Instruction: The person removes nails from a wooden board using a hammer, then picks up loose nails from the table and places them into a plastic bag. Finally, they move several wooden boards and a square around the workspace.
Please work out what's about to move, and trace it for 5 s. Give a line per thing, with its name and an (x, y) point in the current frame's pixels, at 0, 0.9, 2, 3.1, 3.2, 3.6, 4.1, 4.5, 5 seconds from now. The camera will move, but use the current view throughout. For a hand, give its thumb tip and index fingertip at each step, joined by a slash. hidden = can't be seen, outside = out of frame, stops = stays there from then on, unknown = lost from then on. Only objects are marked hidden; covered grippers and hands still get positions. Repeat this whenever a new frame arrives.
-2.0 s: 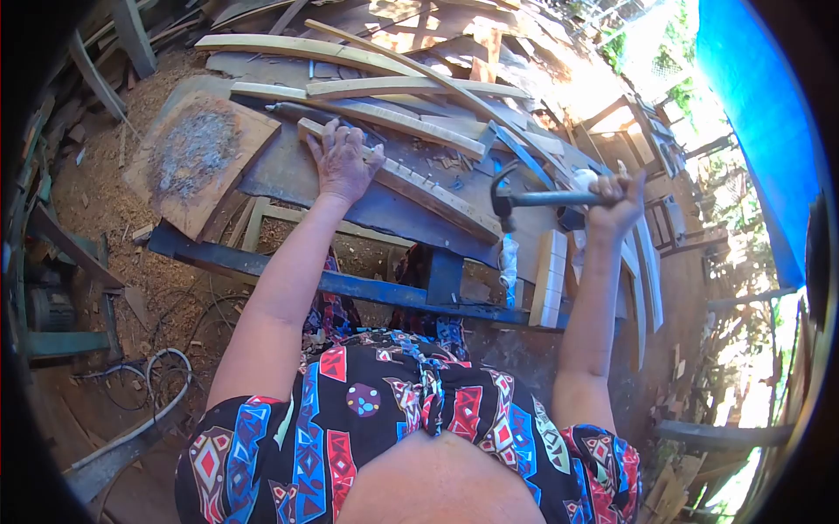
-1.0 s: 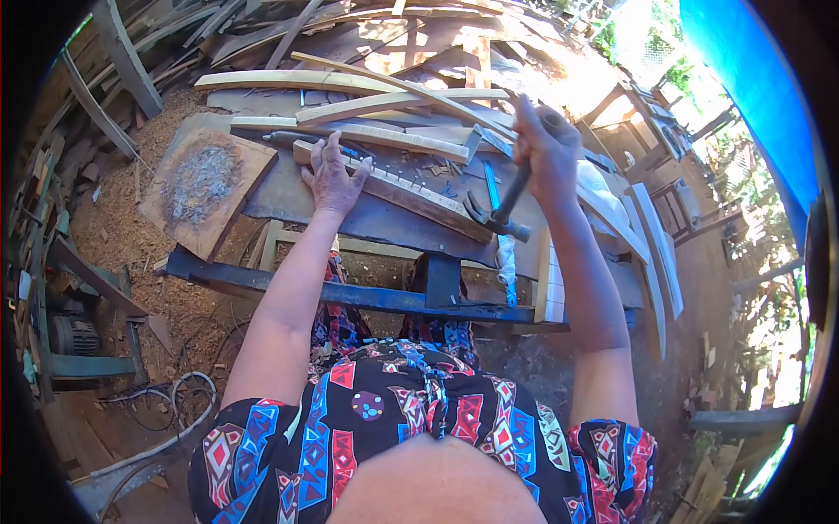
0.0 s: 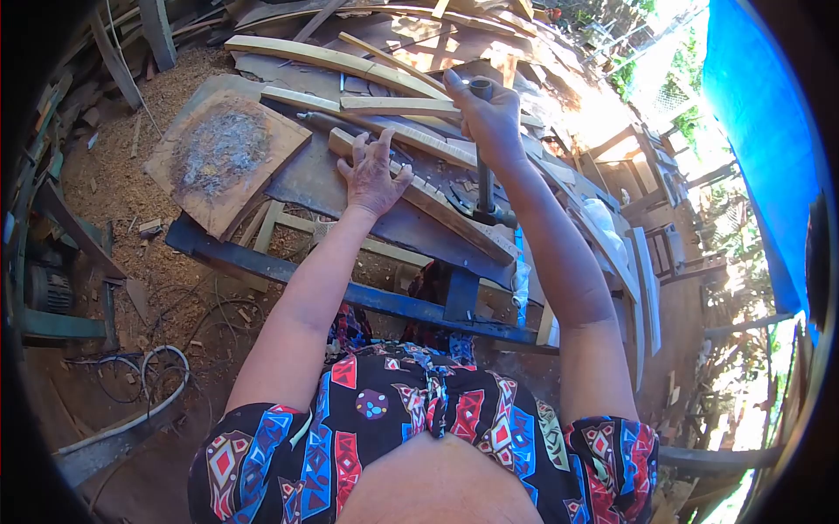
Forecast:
claw hammer with dark handle: (485, 186) (467, 139) (505, 191) (514, 211) (512, 205) (524, 191) (520, 202) (533, 210) (539, 218)
left hand: (408, 172)/(389, 131) (408, 167)/(394, 137) (409, 169)/(393, 143) (406, 167)/(392, 144) (406, 168)/(392, 144) (407, 168)/(392, 145) (407, 168)/(396, 135) (418, 186)/(419, 159) (463, 223)/(464, 215)
right hand: (445, 74)/(456, 100) (439, 128)/(451, 145) (498, 86)/(498, 116) (561, 155)/(552, 170) (537, 147)/(529, 165) (574, 109)/(564, 131) (540, 120)/(532, 144) (580, 136)/(566, 157) (588, 152)/(573, 170)

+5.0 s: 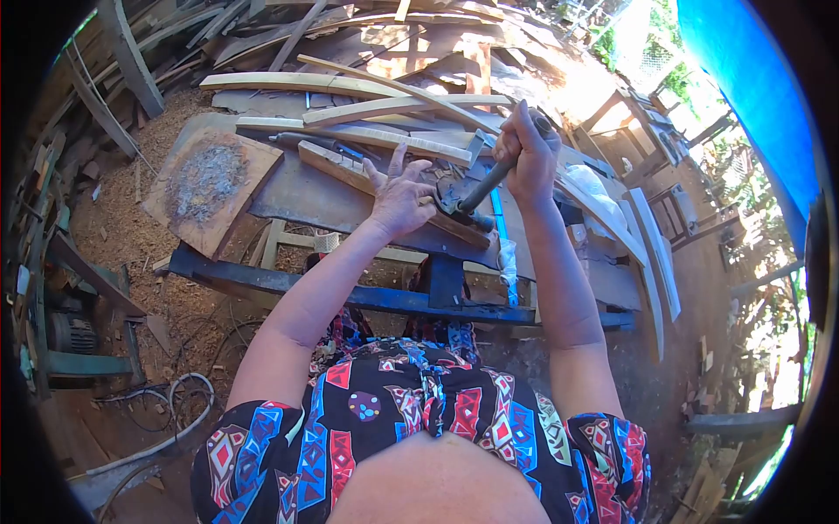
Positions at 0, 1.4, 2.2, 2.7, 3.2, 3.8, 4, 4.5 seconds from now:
claw hammer with dark handle: (488, 185) (473, 178) (406, 163) (482, 195) (466, 174) (438, 163) (443, 174) (460, 185)
left hand: (431, 208)/(431, 200) (357, 155)/(329, 130) (360, 164)/(343, 154) (359, 164)/(341, 157) (357, 162)/(339, 155) (372, 164)/(359, 151) (426, 187)/(424, 180) (415, 199)/(422, 200)
right hand: (524, 105)/(513, 128) (486, 91)/(482, 117) (355, 76)/(371, 95) (507, 128)/(506, 150) (484, 101)/(479, 126) (459, 86)/(454, 113) (458, 101)/(453, 126) (453, 108)/(450, 132)

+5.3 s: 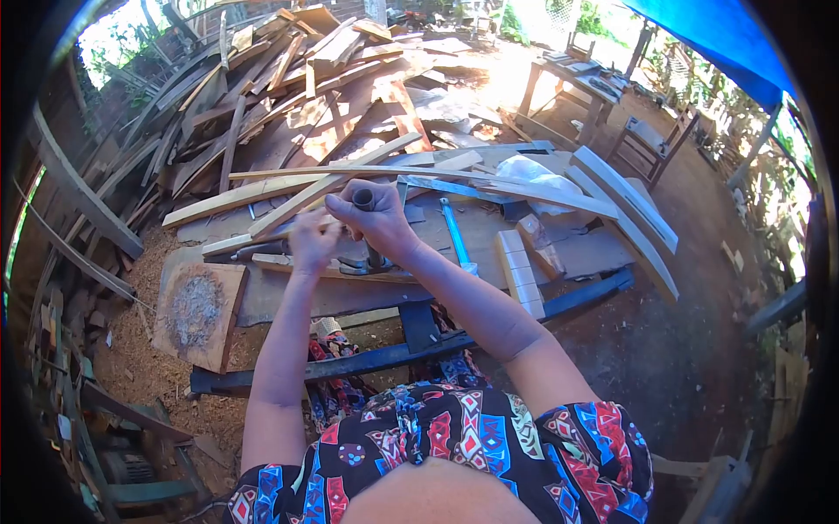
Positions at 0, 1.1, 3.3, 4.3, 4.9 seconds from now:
left hand: (338, 228)/(334, 219) (282, 255)/(272, 247) (283, 254)/(273, 252) unknown

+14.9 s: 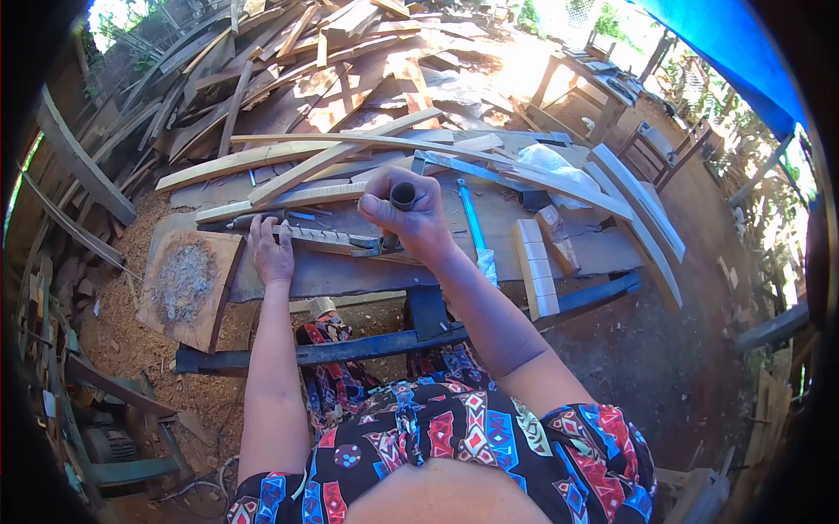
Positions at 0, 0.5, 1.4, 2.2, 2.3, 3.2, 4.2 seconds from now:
right hand: (358, 202)/(367, 208) (357, 209)/(366, 211) (356, 212)/(368, 214) (354, 215)/(365, 215) (352, 214)/(365, 216) (340, 230)/(356, 226) (365, 187)/(375, 179)

